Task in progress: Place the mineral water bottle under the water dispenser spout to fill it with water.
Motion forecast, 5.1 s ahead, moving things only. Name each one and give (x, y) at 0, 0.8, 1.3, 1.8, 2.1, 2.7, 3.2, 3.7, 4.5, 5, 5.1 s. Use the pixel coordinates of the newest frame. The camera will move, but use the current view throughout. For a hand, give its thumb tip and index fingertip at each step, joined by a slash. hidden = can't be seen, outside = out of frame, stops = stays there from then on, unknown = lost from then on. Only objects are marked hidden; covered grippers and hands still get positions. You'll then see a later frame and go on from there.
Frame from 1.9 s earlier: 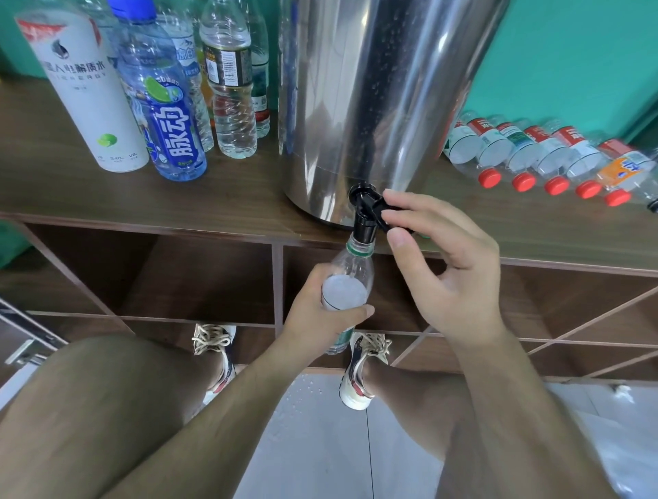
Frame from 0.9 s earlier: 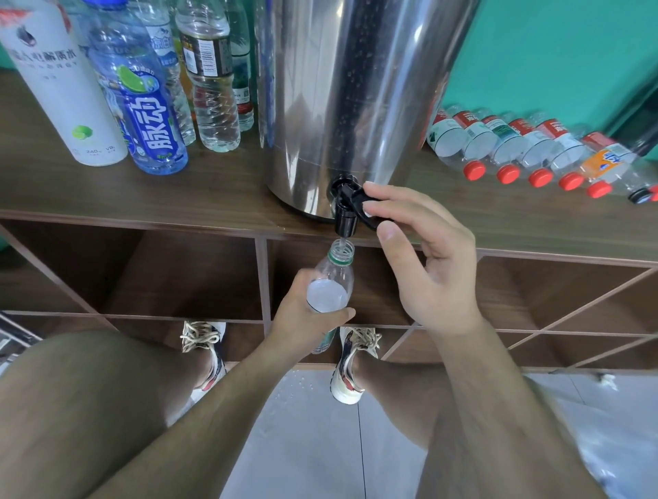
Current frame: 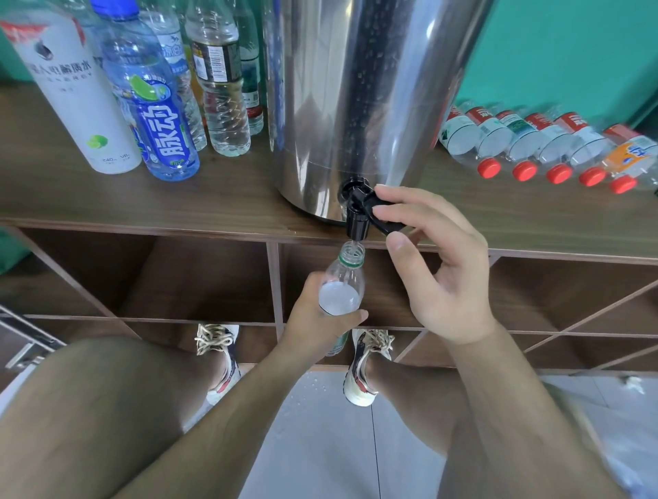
left hand: (368, 312)/(339, 278) (368, 305)/(339, 268) (365, 307)/(342, 265) (366, 310)/(343, 263) (367, 315)/(345, 270) (364, 318)/(339, 273) stops

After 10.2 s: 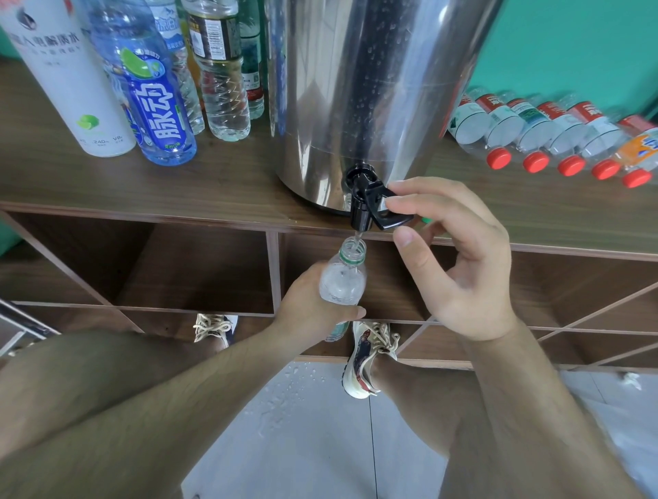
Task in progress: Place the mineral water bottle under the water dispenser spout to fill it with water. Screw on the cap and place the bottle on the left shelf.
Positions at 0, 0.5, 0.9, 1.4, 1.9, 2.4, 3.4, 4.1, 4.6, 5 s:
green bottle cap: (426, 220) (426, 220) (426, 220) (426, 220) (426, 220) (426, 220) (426, 220) (426, 220) (419, 220) (381, 252)
black dispenser tap lever: (387, 206) (385, 206) (383, 206) (382, 206) (382, 205) (383, 204) (368, 155) stops
left hand: (366, 308)/(345, 268) (366, 309)/(343, 268) (366, 307)/(344, 268) (366, 307)/(344, 269) (366, 308)/(344, 269) (366, 308)/(344, 268) (366, 308)/(342, 269) (369, 307)/(344, 269) (369, 309)/(344, 270) (370, 318)/(351, 280)
right hand: (404, 229)/(393, 211) (400, 226)/(381, 207) (404, 222)/(382, 207) (404, 220)/(382, 205) (404, 220)/(384, 206) (404, 216)/(383, 202) (395, 159)/(385, 136) (418, 219)/(440, 200) (407, 233)/(421, 203) (378, 271)/(377, 241)

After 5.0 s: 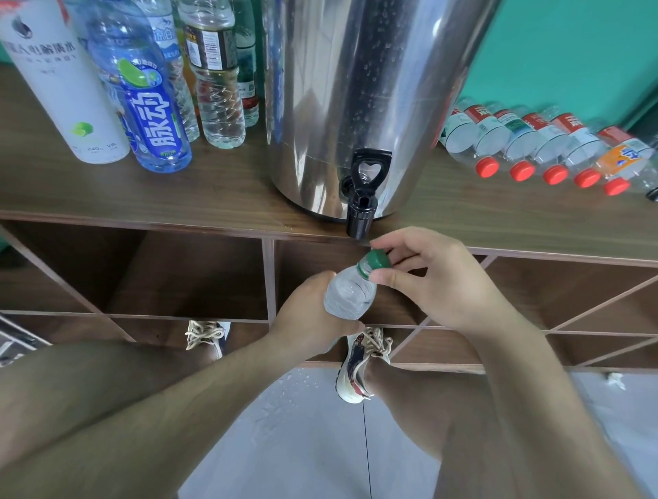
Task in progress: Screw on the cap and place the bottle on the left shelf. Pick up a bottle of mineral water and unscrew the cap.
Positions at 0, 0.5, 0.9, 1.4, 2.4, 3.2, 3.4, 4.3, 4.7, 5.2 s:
clear water bottle with green label: (347, 297) (350, 302) (354, 302) (362, 308) (209, 164) (204, 109) (198, 93) (202, 88) stops
green bottle cap: (377, 260) (382, 271) (387, 273) (359, 228) outside outside outside stops
left hand: (365, 323)/(346, 286) (362, 324)/(345, 289) (364, 321)/(352, 289) (377, 336)/(364, 306) (270, 166)/(225, 120) (226, 194)/(212, 124) (226, 179)/(211, 110) (313, 93)/(330, 48) (513, 171)/(534, 125) (466, 161)/(493, 131)
right hand: (373, 277)/(372, 248) (373, 280)/(374, 263) (388, 287)/(379, 265) (383, 255)/(407, 285) outside (189, 63)/outside (196, 65)/outside (419, 109)/(423, 90) (515, 193)/(524, 177) (480, 167)/(496, 159)

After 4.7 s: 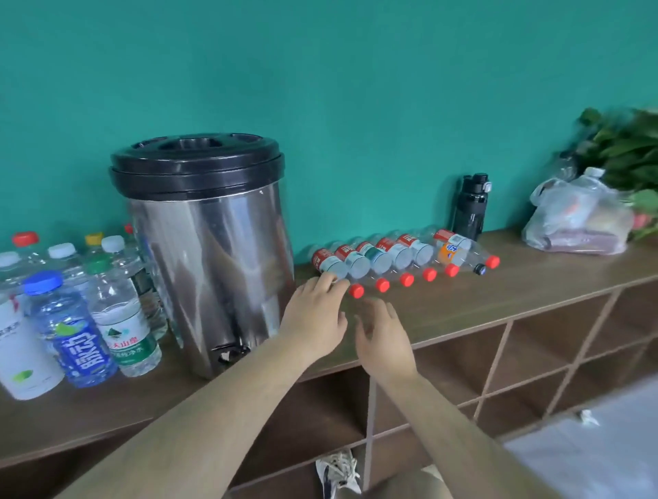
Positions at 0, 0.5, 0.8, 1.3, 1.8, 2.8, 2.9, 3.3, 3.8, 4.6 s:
clear water bottle with red label: (332, 266) (336, 264) (347, 271) (343, 253) (118, 319) (206, 474) (220, 478) (255, 443) (258, 433) (262, 431)
red bottle cap: (357, 291) (358, 290) (376, 294) (454, 256) (381, 281) (245, 330) (268, 346) (282, 334) hidden hidden
black dispenser tap lever: (228, 352) (228, 352) (228, 352) (228, 352) (228, 352) (228, 352) (228, 352) (228, 352) (236, 348) (240, 374)
left hand: (344, 308)/(346, 277) (338, 293)/(350, 267) (334, 294)/(352, 262) (357, 286)/(354, 214) (129, 382)/(85, 288) (235, 496)/(222, 446) outside/(231, 453) (277, 459)/(256, 427) (279, 448)/(259, 415) (283, 446)/(263, 410)
right hand: (356, 318)/(361, 304) (351, 292)/(362, 283) (372, 295)/(375, 291) (444, 262)/(441, 255) (206, 220)/(289, 330) (248, 338)/(223, 341) (275, 341)/(254, 353) (274, 332)/(248, 343) (227, 358)/(228, 342) (257, 376)/(246, 386)

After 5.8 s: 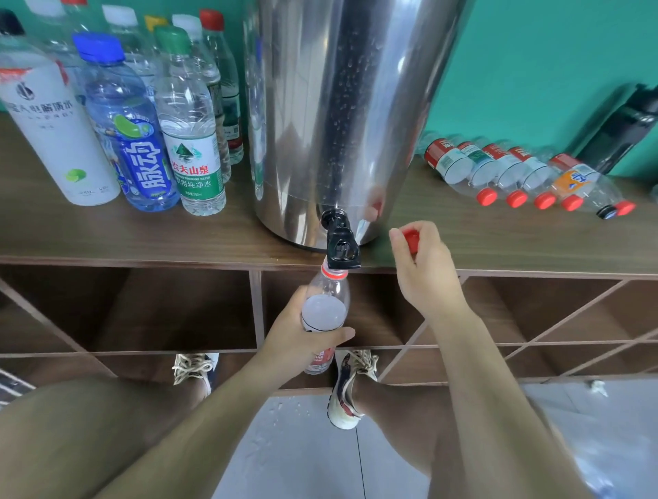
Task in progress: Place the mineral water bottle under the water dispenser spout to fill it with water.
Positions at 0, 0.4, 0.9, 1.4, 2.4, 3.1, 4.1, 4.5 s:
red bottle cap: (411, 242) (399, 247) (396, 254) (396, 254) (396, 254) (396, 254) hidden hidden
black dispenser tap lever: (343, 251) (343, 251) (343, 251) (359, 233) (359, 238) stops
right hand: (394, 232)/(399, 237) (378, 242)/(397, 233) (379, 235)/(381, 218) (363, 243)/(364, 231) (381, 249)/(366, 233) (382, 252)/(366, 230) (373, 260)/(361, 248) (376, 261)/(362, 245)

